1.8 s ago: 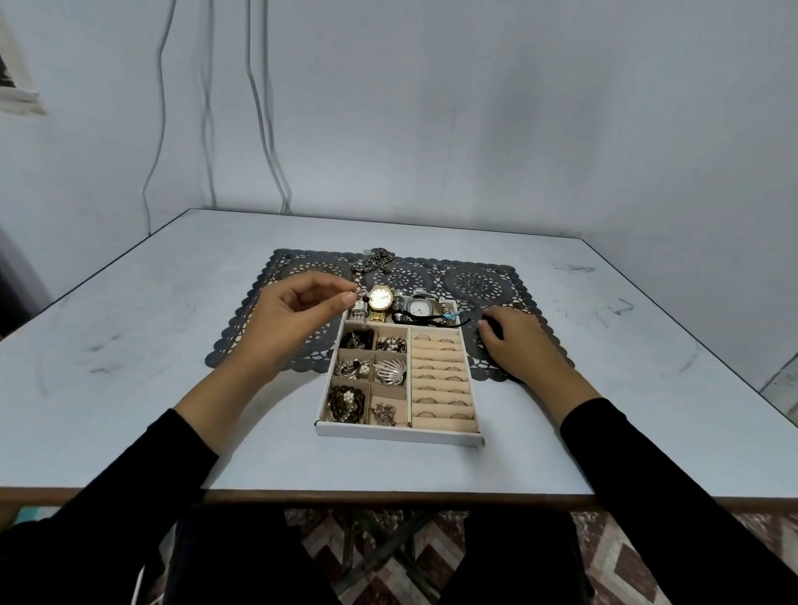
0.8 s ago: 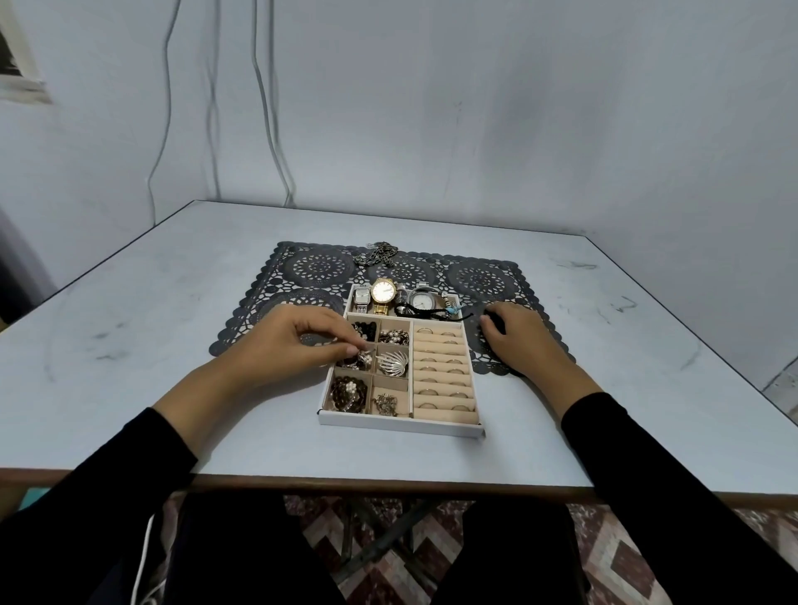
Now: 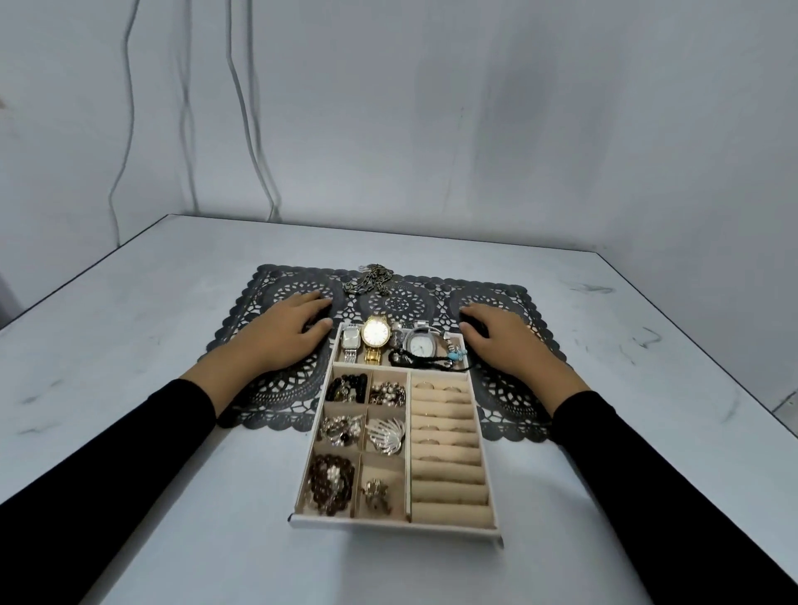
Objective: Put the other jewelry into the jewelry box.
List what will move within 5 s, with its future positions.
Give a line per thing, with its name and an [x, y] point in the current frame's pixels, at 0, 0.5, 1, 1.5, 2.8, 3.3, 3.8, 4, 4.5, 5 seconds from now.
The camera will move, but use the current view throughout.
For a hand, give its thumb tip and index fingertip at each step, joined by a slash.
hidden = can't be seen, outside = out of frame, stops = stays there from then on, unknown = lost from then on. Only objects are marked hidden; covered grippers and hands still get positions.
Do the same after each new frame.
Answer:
silver chain necklace: [372, 279] [372, 279] [376, 274] [369, 272] [375, 269] [371, 261] [379, 253] [374, 260] [357, 284] [338, 282]
left hand: [331, 320]/[331, 295] [365, 294]/[357, 270] [344, 280]/[349, 274] [325, 278]/[333, 274] [333, 230]/[337, 223] [320, 212]/[324, 204] [309, 227]/[314, 218] [307, 232]/[313, 227] [296, 242]/[299, 237] [279, 254]/[279, 253]
right hand: [462, 323]/[460, 307] [427, 290]/[424, 274] [398, 289]/[391, 287] [414, 291]/[401, 285] [435, 255]/[432, 249] [460, 229]/[450, 220] [475, 234]/[467, 231] [469, 236]/[460, 233] [425, 244]/[419, 238] [375, 269]/[371, 265]

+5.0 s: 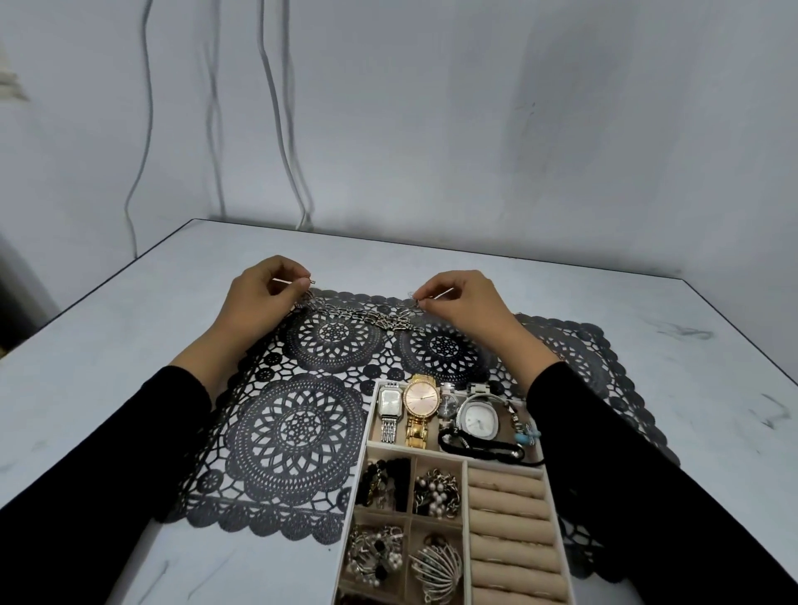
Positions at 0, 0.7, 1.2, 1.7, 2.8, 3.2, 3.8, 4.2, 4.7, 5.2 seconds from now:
silver chain necklace: [374, 317] [372, 317] [373, 317] [399, 314] [458, 348] [447, 410] [446, 427] [447, 428] [441, 429] [413, 428]
left hand: [307, 280]/[307, 278] [306, 291]/[309, 284] [302, 289]/[304, 284] [317, 304]/[323, 299] [334, 327]/[339, 317] [361, 366]/[368, 354] [399, 403]/[407, 385] [400, 420]/[407, 404] [393, 423]/[406, 403] [379, 377]/[392, 357]
right hand: [420, 304]/[415, 299] [418, 330]/[415, 327] [441, 321]/[436, 320] [484, 310]/[481, 307] [578, 315]/[580, 306] [562, 369]/[567, 361] [509, 413]/[510, 400] [508, 435]/[505, 422] [501, 439]/[494, 429] [522, 402]/[513, 387]

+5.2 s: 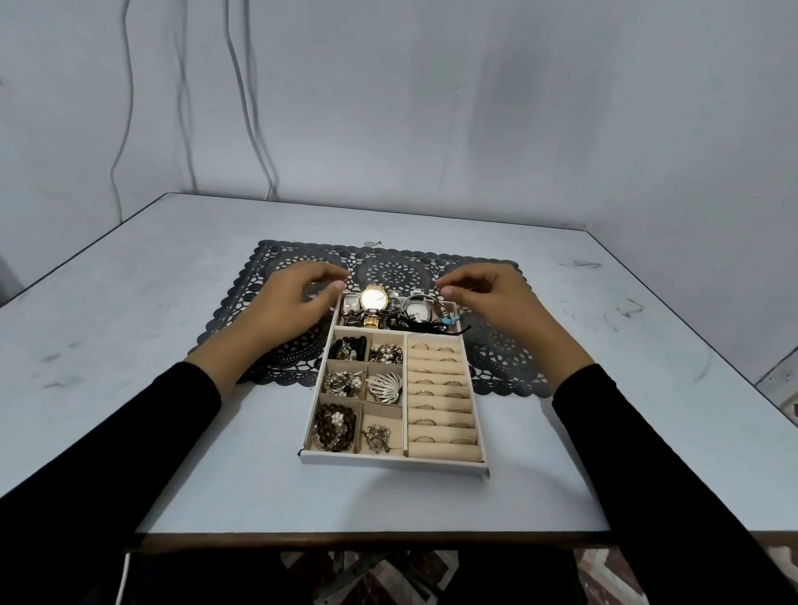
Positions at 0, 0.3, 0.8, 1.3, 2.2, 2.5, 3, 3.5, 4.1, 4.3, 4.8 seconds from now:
small heart-shaped earring: [372, 243] [372, 243] [372, 243] [372, 243] [378, 244] [394, 240] [407, 245] [410, 286] [380, 353] [378, 355] hidden
left hand: [341, 284]/[350, 272] [328, 279]/[328, 265] [345, 267]/[343, 247] [350, 259]/[348, 242] [350, 259]/[349, 242] [347, 260]/[346, 246] [331, 275]/[330, 258] [321, 307]/[318, 287] [320, 326]/[318, 303] stops
right hand: [443, 290]/[437, 282] [449, 280]/[449, 263] [418, 266]/[416, 253] [383, 244]/[378, 236] [390, 241]/[385, 244] [399, 234]/[396, 234] [411, 235]/[410, 235] [410, 277]/[409, 274] [380, 339]/[378, 337] [379, 341]/[375, 340] [388, 330]/[379, 322]

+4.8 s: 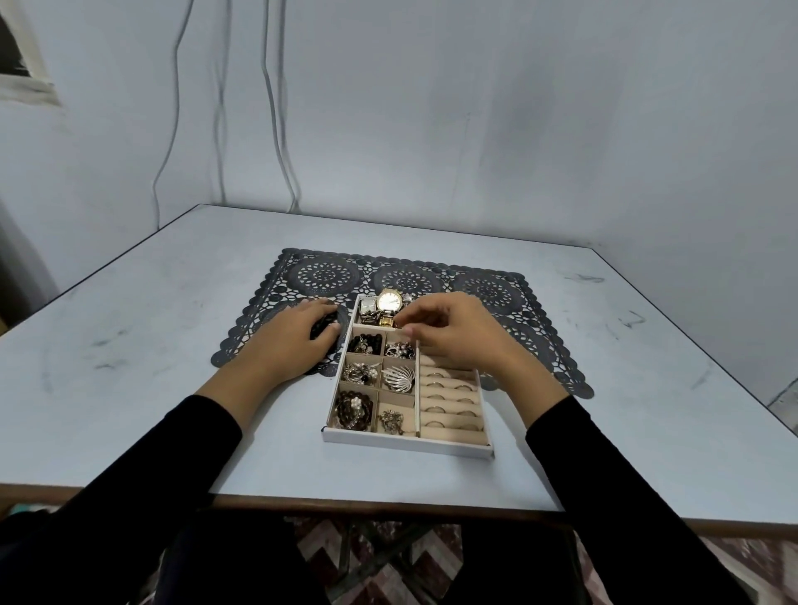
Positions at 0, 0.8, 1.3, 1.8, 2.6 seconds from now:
white jewelry box: [409, 374] [409, 371] [409, 370] [408, 337] [403, 314]
left hand: [338, 324]/[337, 305] [348, 328]/[355, 302] [350, 323]/[358, 297] [357, 290]/[362, 270] [359, 270]/[362, 255]
right hand: [403, 327]/[394, 320] [470, 333]/[466, 312] [470, 329]/[466, 310] [465, 300]/[463, 284] [450, 279]/[450, 269]

